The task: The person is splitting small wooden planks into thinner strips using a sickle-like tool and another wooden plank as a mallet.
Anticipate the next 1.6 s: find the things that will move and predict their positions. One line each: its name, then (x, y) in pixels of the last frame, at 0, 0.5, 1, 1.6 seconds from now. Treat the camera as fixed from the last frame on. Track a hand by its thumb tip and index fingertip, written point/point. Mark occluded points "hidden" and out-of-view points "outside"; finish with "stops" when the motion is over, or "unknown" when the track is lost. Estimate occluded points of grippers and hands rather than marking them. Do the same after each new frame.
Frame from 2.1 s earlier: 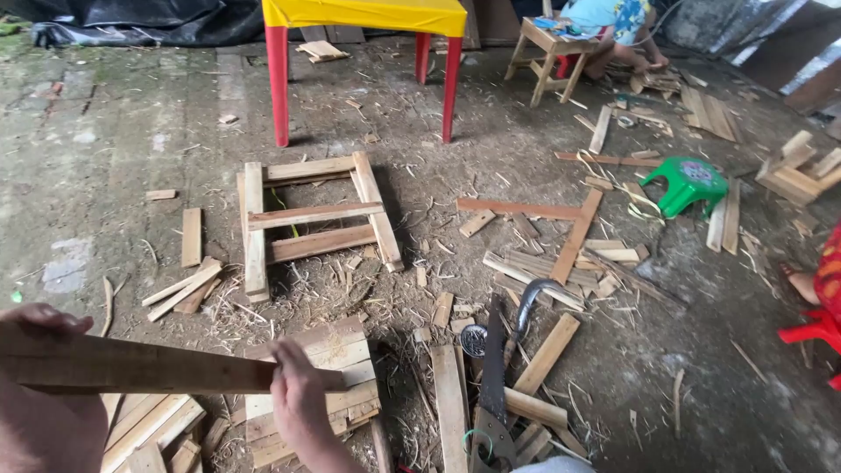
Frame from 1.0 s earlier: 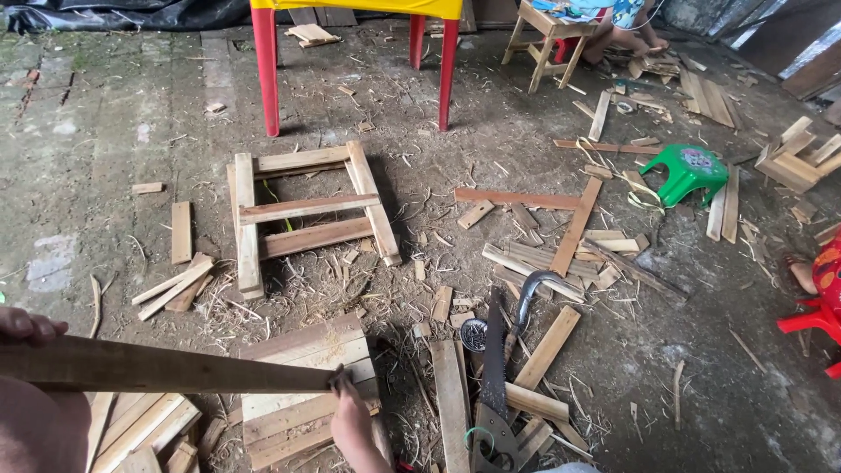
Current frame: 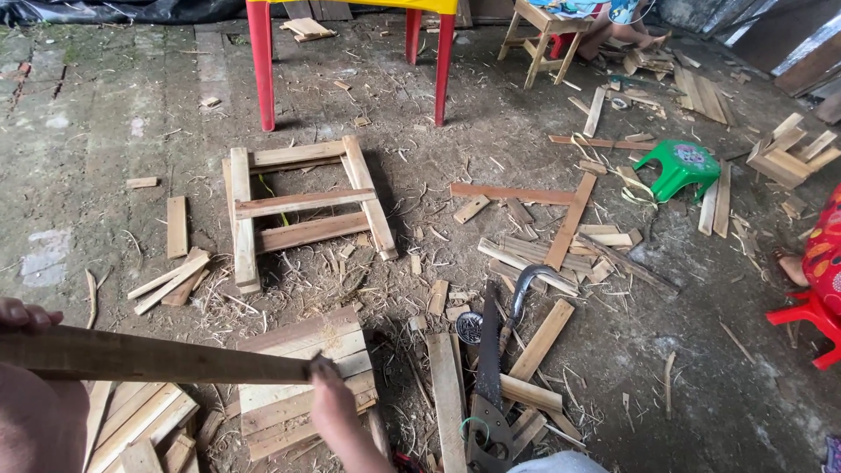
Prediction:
small piece of brown sandpaper: (317, 367) (293, 365) (297, 370) (282, 364)
left hand: outside/(5, 326) outside/(13, 318) outside/(18, 319) outside/(26, 320)
right hand: (319, 374)/(314, 367) (288, 390)/(285, 362) (288, 395)/(285, 366) (275, 390)/(280, 382)

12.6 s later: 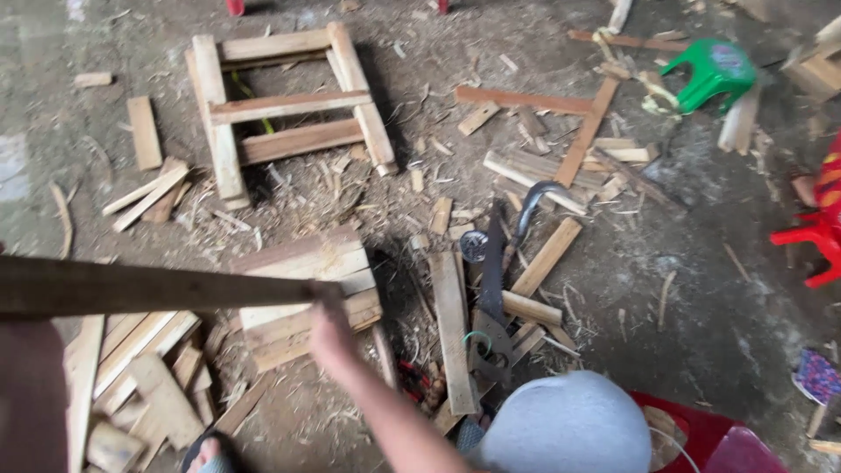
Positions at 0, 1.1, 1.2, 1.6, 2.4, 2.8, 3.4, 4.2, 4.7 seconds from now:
long wooden plank: (145, 289) (103, 216) (110, 217) (147, 208) (144, 207) (143, 207) (141, 215) (95, 227) (74, 238)
small piece of brown sandpaper: (326, 290) (342, 277) (346, 263) (250, 246) (304, 263) (320, 271) (323, 278) (267, 256) (282, 254)
left hand: outside/(6, 254) outside outside outside/(78, 157) outside/(88, 198) outside/(73, 195) outside/(63, 200) outside outside
right hand: (314, 295)/(304, 284) (355, 292)/(350, 282) (346, 278)/(344, 252) (261, 277)/(247, 230) (306, 282)/(299, 242) (322, 284)/(314, 252) (328, 292)/(314, 262) (274, 286)/(261, 230) (282, 279)/(274, 229)

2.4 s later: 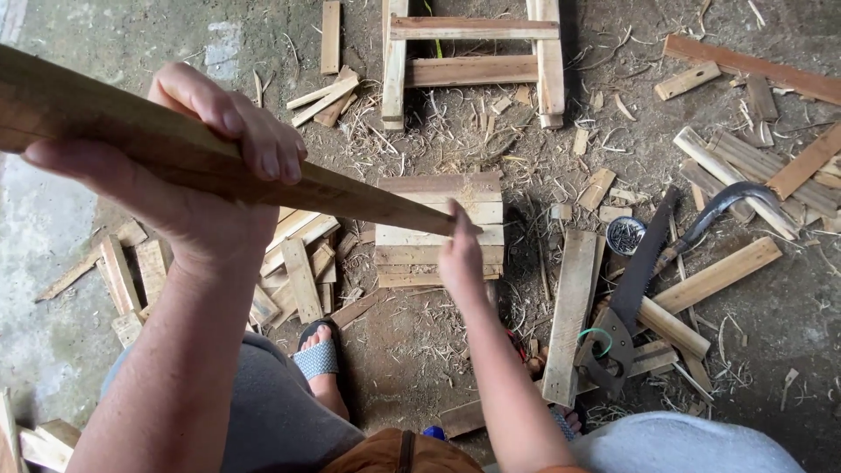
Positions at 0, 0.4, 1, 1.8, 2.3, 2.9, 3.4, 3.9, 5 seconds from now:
long wooden plank: (269, 175) (274, 170) (273, 176) (254, 162) (249, 160) (255, 149) (257, 152) (257, 158) (248, 136)
small piece of brown sandpaper: (453, 217) (469, 227) (471, 232) (417, 205) (433, 205) (493, 228) (497, 228) (437, 214) (478, 235)
left hand: (50, 186)/(230, 149) (61, 157)/(222, 141) (43, 168)/(215, 144) (114, 83)/(124, 79) (118, 72)/(67, 26) (83, 64)/outside (21, 98)/(68, 8) (29, 109)/(81, 21) (24, 95)/(119, 29)
right hand: (450, 235)/(456, 194) (466, 240)/(470, 206) (469, 248)/(468, 213) (414, 234)/(419, 178) (426, 228)/(434, 179) (493, 253)/(493, 229) (499, 248)/(501, 227) (438, 239)/(440, 196) (480, 262)/(481, 227)

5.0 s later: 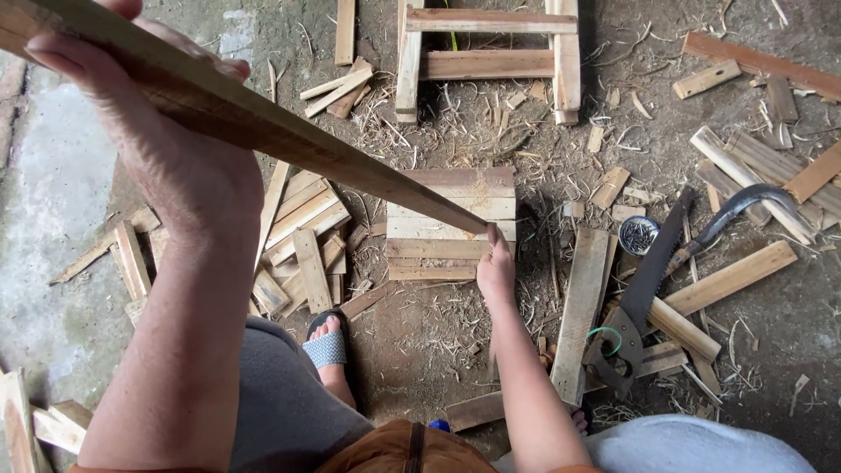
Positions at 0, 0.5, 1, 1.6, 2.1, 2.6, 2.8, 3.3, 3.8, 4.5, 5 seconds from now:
long wooden plank: (269, 129) (264, 123) (267, 146) (280, 142) (281, 153) (283, 147) (281, 146) (301, 159) (300, 153) (299, 161) (290, 170)
small piece of brown sandpaper: (491, 233) (490, 228) (485, 230) (494, 242) (415, 214) (416, 214) (491, 242) (506, 242) (490, 242) (489, 240) (483, 243)
left hand: (51, 85)/(143, 18) (52, 75)/(150, 13) (73, 79)/(176, 68) (80, 62)/(163, 48) (117, 56)/(140, 36) (137, 60)/(183, 72) (111, 58)/(175, 62) (122, 90)/outside (117, 74)/outside (78, 109)/(193, 53) (60, 142)/(205, 103)
right hand: (492, 260)/(494, 224) (486, 240)/(494, 214) (484, 254)/(489, 213) (492, 262)/(496, 231) (415, 231)/(421, 198) (416, 232)/(423, 198) (493, 262)/(498, 227) (503, 238)/(502, 226) (485, 253)/(489, 224) (486, 252)/(489, 224) (478, 256)/(485, 219)

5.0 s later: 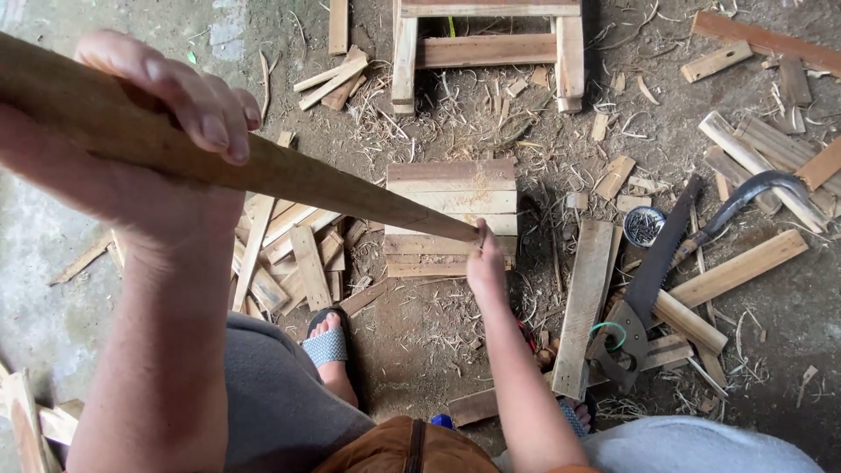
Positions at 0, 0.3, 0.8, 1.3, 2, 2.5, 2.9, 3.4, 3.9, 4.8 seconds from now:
long wooden plank: (263, 167) (259, 167) (264, 160) (253, 162) (239, 144) (237, 144) (238, 141) (229, 147) (243, 217) (248, 207)
small piece of brown sandpaper: (481, 235) (428, 204) (454, 214) (451, 212) (460, 238) (467, 242) (452, 234) (459, 233) (428, 254) (449, 253)
left hand: outside/(164, 94) outside/(143, 96) outside/(167, 82) outside/(166, 101) (87, 48)/(132, 32) (61, 52)/(114, 35) (56, 43)/(125, 35) (37, 69)/(124, 53) (42, 133)/(90, 159) (50, 111)/(93, 138)
right hand: (476, 249)/(482, 211) (429, 229)/(432, 185) (446, 230)/(453, 187) (444, 226)/(451, 185) (460, 260)/(462, 221) (463, 266)/(470, 229) (450, 250)/(450, 220) (471, 246)/(459, 250) (431, 274)/(429, 236) (456, 272)/(456, 235)

